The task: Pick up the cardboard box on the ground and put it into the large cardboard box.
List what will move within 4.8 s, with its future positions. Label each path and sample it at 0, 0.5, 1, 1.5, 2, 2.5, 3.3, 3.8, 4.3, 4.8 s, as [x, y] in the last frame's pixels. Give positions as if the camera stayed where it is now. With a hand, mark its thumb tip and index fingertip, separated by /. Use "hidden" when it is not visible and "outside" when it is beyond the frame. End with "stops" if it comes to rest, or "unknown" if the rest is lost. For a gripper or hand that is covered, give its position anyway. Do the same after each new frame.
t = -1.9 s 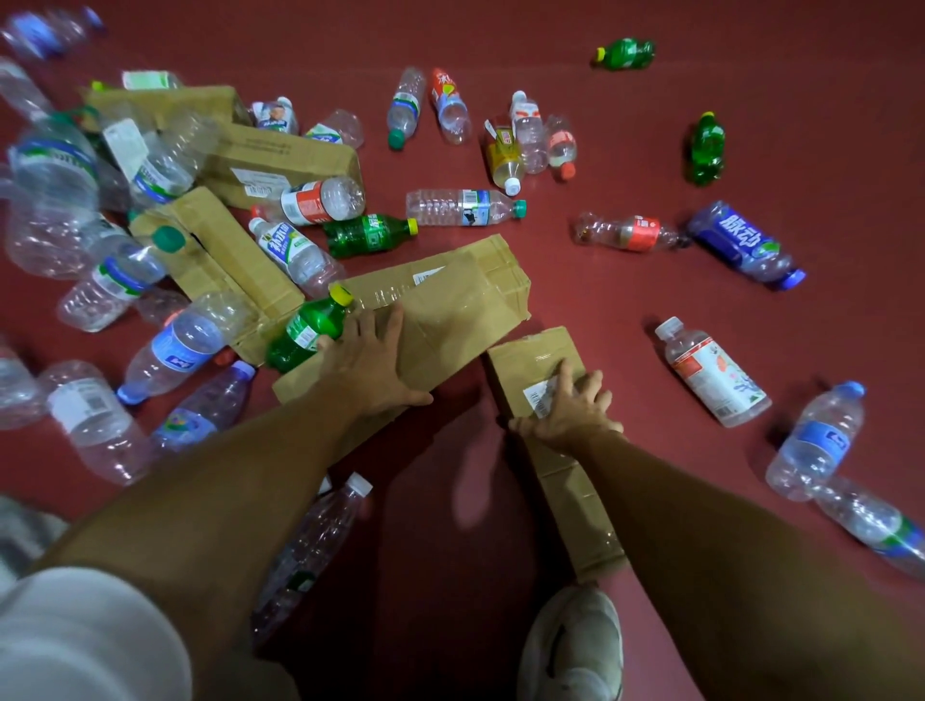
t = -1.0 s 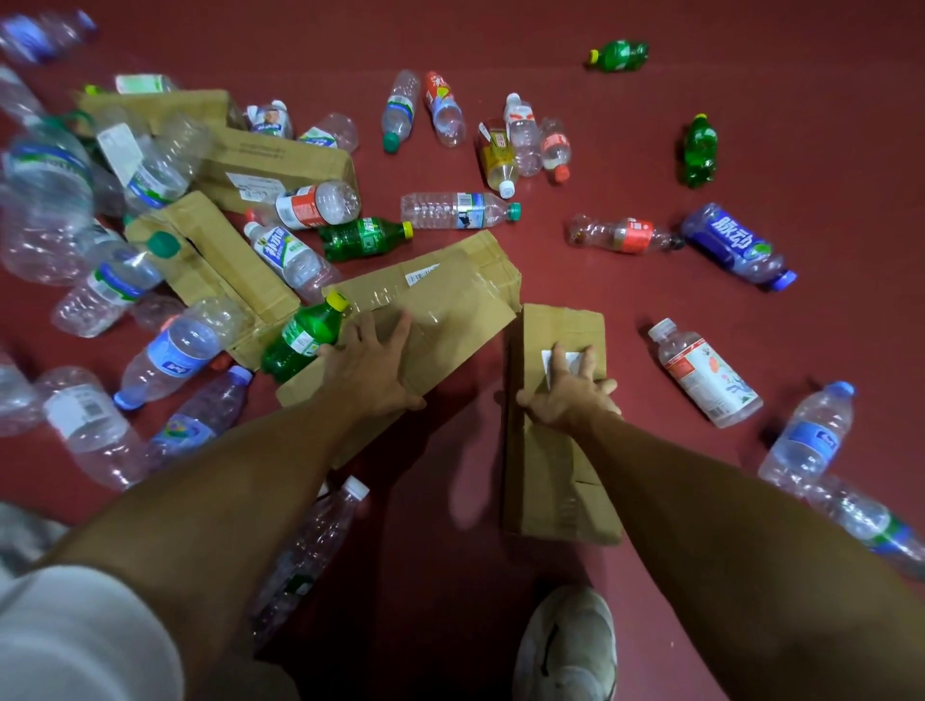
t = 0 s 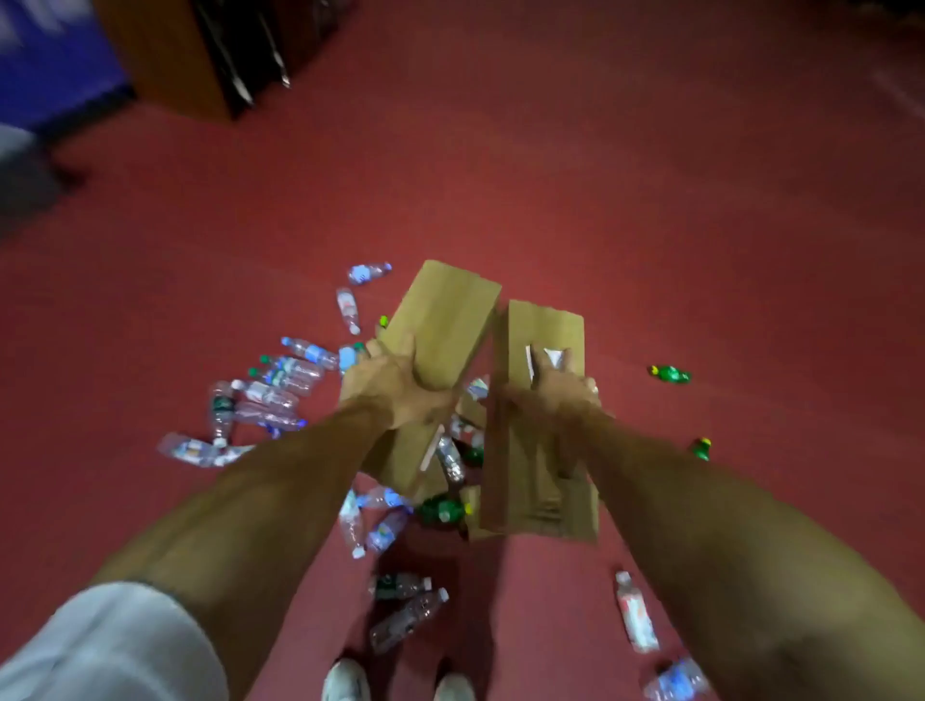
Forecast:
long taped cardboard box: [422, 373] outside outside hidden hidden outside outside outside outside outside
long cardboard box with barcode label: [541, 419] [268, 314] outside outside outside outside outside outside outside outside
left hand: [461, 391]/[406, 323] [88, 334]/outside outside unknown
right hand: [500, 387]/[532, 342] [196, 300]/[214, 222] outside outside outside outside outside outside outside outside

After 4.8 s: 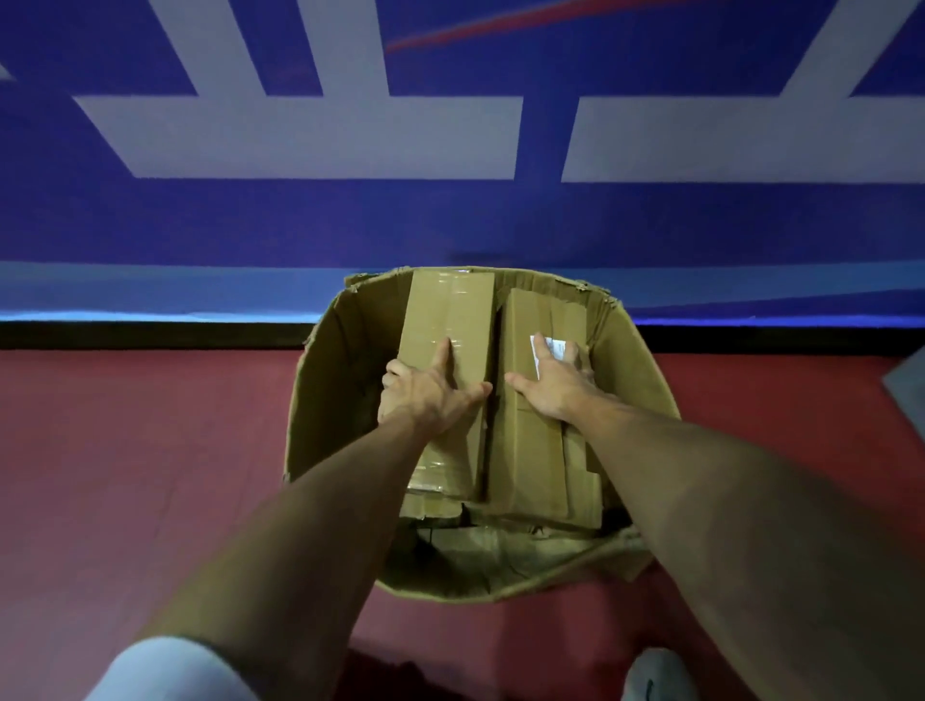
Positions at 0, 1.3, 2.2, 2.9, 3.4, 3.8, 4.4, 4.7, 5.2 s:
long taped cardboard box: [444, 379] [368, 402] [377, 421] stops
long cardboard box with barcode label: [545, 408] [441, 404] [448, 423] [448, 423] [448, 423] hidden hidden hidden hidden
left hand: [492, 383]/[441, 335] [394, 410]/[393, 373] [429, 361]/[409, 318] unknown
right hand: [508, 372]/[539, 331] [428, 410]/[449, 362] [476, 376]/[492, 331] unknown

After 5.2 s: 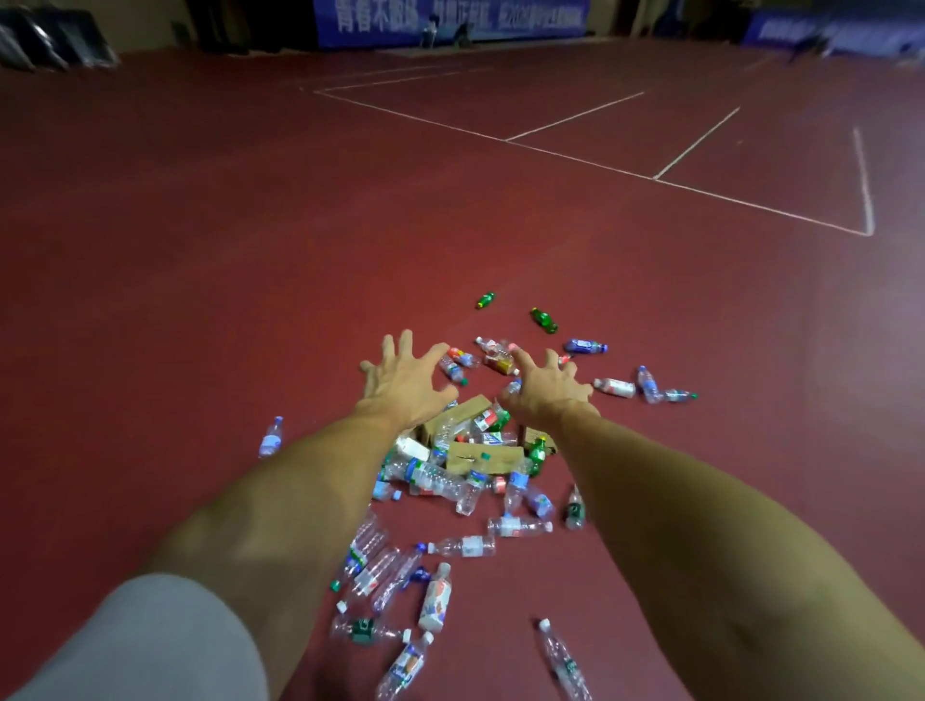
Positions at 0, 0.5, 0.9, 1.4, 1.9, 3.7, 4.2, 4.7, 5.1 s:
left hand: [450, 386]/[444, 342] [576, 313]/[555, 279] [592, 275]/[573, 248] [562, 229]/[539, 210] [557, 222]/[528, 212] [489, 415]/[468, 416] unknown
right hand: [497, 392]/[515, 349] [612, 324]/[614, 287] [619, 278]/[616, 251] [580, 226]/[570, 201] [564, 215]/[539, 193] unknown

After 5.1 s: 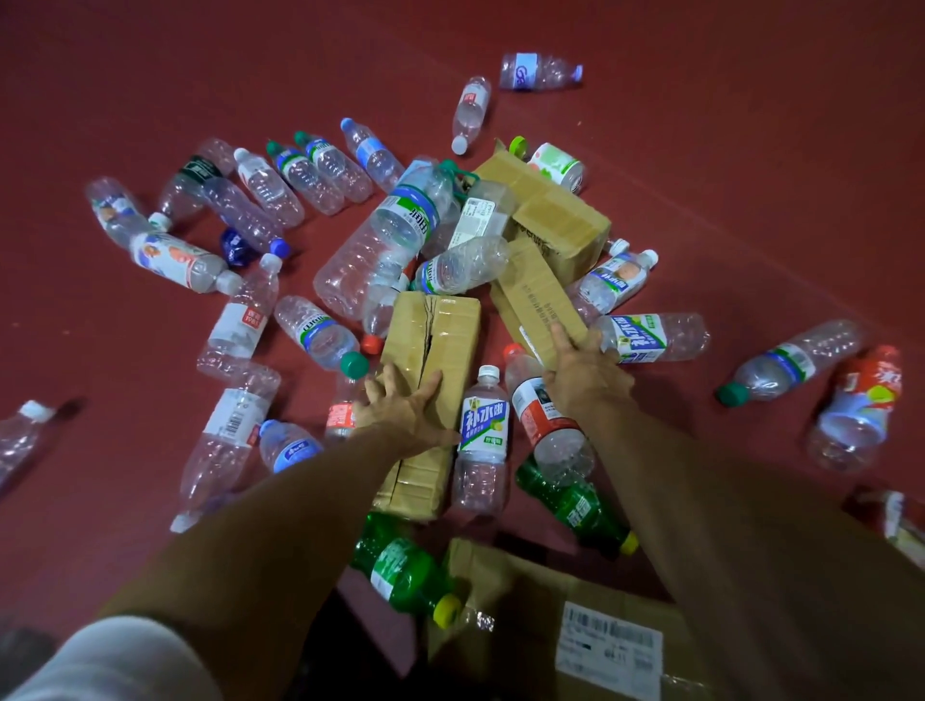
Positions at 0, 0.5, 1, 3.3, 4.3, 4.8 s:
cardboard box with split taped seam: [421, 405] [425, 392] [398, 333] outside hidden hidden
worn cardboard box with label and torn end: [549, 325] [566, 326] [554, 272] [512, 18] hidden hidden
left hand: [461, 439]/[436, 367] [465, 424]/[448, 356] [441, 377]/[423, 304] outside unknown
right hand: [545, 370]/[558, 317] [557, 349]/[584, 295] [563, 286]/[590, 239] [388, 56]/[486, 32] unknown

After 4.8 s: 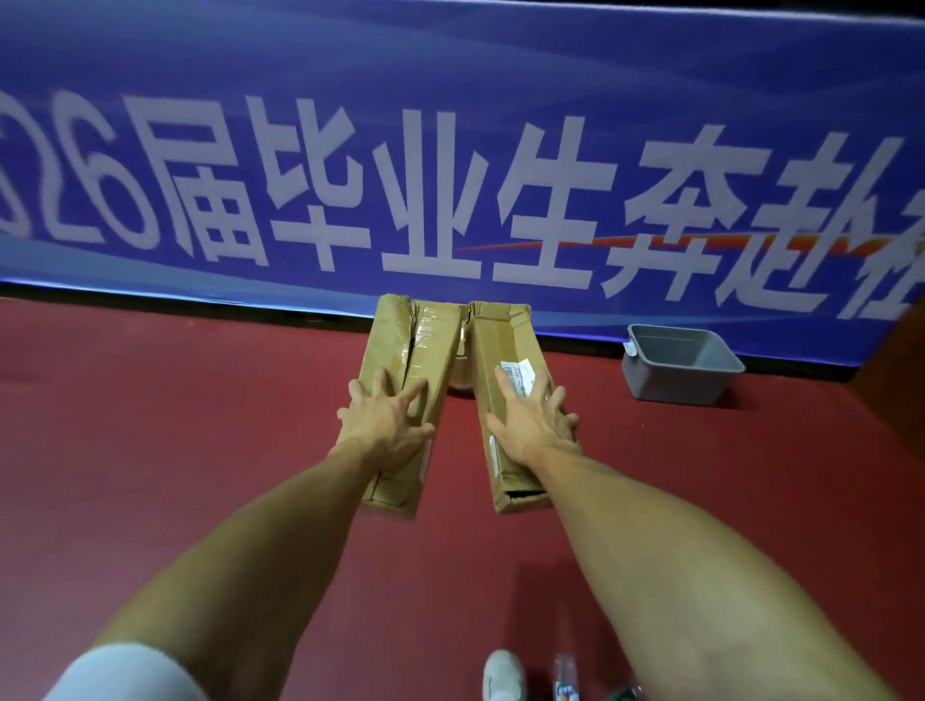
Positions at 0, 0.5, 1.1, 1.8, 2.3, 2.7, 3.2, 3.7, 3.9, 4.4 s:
cardboard box with split taped seam: [405, 405] [455, 267] [474, 220] [478, 218] [460, 225] [463, 249] [471, 305] [473, 325] [471, 322] [465, 313]
worn cardboard box with label and torn end: [515, 408] [526, 286] [520, 236] [507, 227] [489, 238] [489, 261] [495, 313] [498, 330] stops
left hand: [431, 426]/[423, 379] [468, 291]/[458, 269] [485, 239]/[479, 229] [485, 237]/[480, 228] [471, 243]/[468, 235] [472, 264]/[470, 256] [478, 315]/[476, 307] [480, 330]/[478, 324] [480, 327]/[477, 322] [474, 318]/[471, 312]
right hand: [489, 411]/[501, 364] [512, 288]/[518, 260] [508, 237]/[514, 221] [497, 231]/[501, 219] [479, 238]/[487, 229] [478, 262]/[486, 254] [487, 313]/[494, 305] [489, 326]/[496, 316] stops

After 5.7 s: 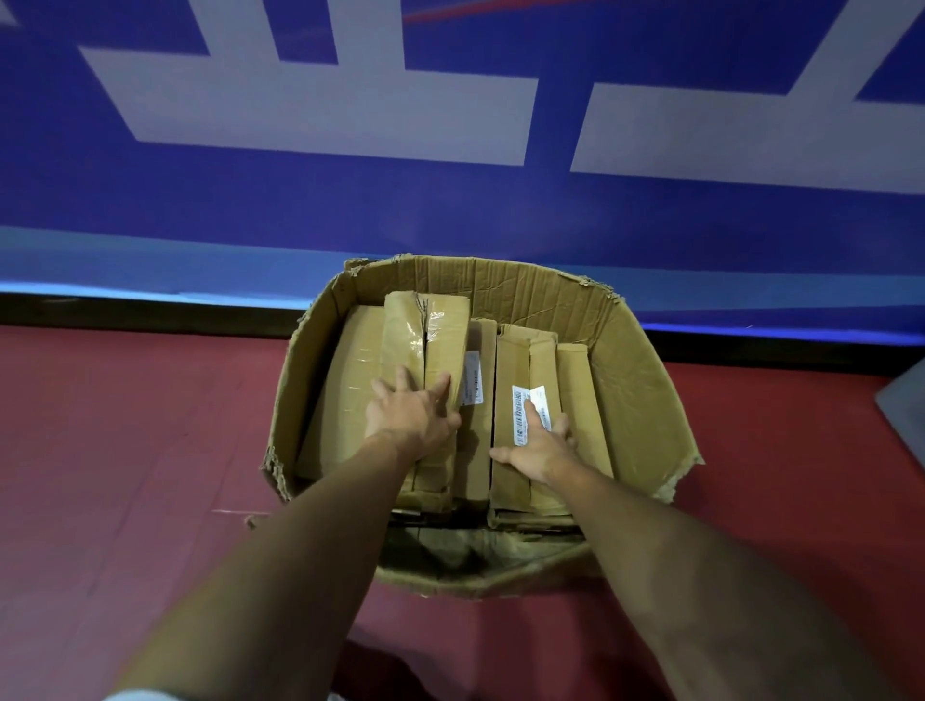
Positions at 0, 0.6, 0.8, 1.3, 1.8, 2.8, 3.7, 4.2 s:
left hand: [458, 414]/[446, 369] [461, 389]/[427, 348] [509, 347]/[473, 304] unknown
right hand: [491, 449]/[531, 398] [508, 394]/[526, 343] [555, 358]/[569, 304] outside unknown

